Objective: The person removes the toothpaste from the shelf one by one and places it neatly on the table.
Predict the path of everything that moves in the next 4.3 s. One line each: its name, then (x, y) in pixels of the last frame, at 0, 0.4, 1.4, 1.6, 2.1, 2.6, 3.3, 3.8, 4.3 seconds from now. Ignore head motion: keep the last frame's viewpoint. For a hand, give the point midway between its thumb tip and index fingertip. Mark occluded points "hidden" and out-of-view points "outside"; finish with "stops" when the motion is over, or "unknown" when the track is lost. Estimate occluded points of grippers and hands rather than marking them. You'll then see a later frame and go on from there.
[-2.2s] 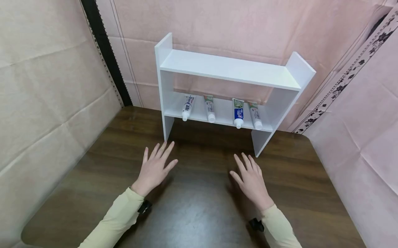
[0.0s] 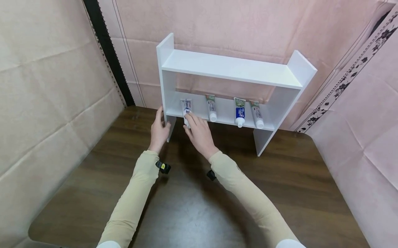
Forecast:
white toothpaste tube with blue lettering: (187, 112) (187, 119) (191, 151) (189, 158) (186, 167) (186, 172) (185, 176) stops
right hand: (183, 121) (186, 130) (191, 155) (189, 160) (179, 177) (178, 190) (186, 164) (206, 117) (208, 115)

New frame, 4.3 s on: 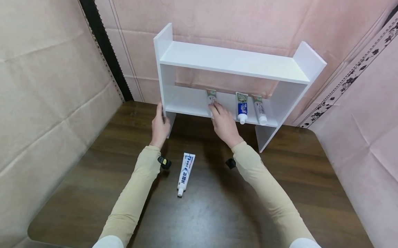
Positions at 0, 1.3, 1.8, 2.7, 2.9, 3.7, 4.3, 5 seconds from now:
white and green toothpaste tube: (213, 102) (222, 127) (221, 152) (217, 172) stops
blue and green Crest toothpaste tube: (243, 107) (243, 107) (243, 107) (243, 107) (243, 107) (243, 107) (243, 111) (246, 119)
right hand: (209, 112) (219, 138) (220, 159) (210, 188) (211, 189) (243, 114) (240, 119) (243, 128)

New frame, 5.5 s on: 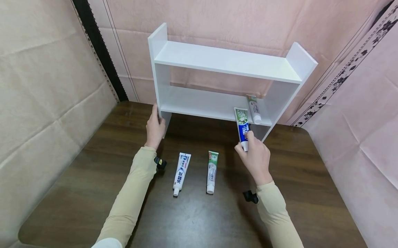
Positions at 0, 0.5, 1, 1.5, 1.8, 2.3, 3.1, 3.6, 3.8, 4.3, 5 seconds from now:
blue and green Crest toothpaste tube: (243, 128) (247, 138) (242, 163) (240, 168) (240, 171) stops
white and green toothpaste tube: (254, 109) (254, 109) (254, 109) (254, 109) (254, 109) (254, 109) (254, 109) (256, 113) (257, 115) (262, 126) (271, 167)
right hand: (241, 140) (246, 151) (245, 167) (240, 178) (237, 183) (236, 171) (253, 114) (256, 118) (257, 120) (263, 134) (275, 171)

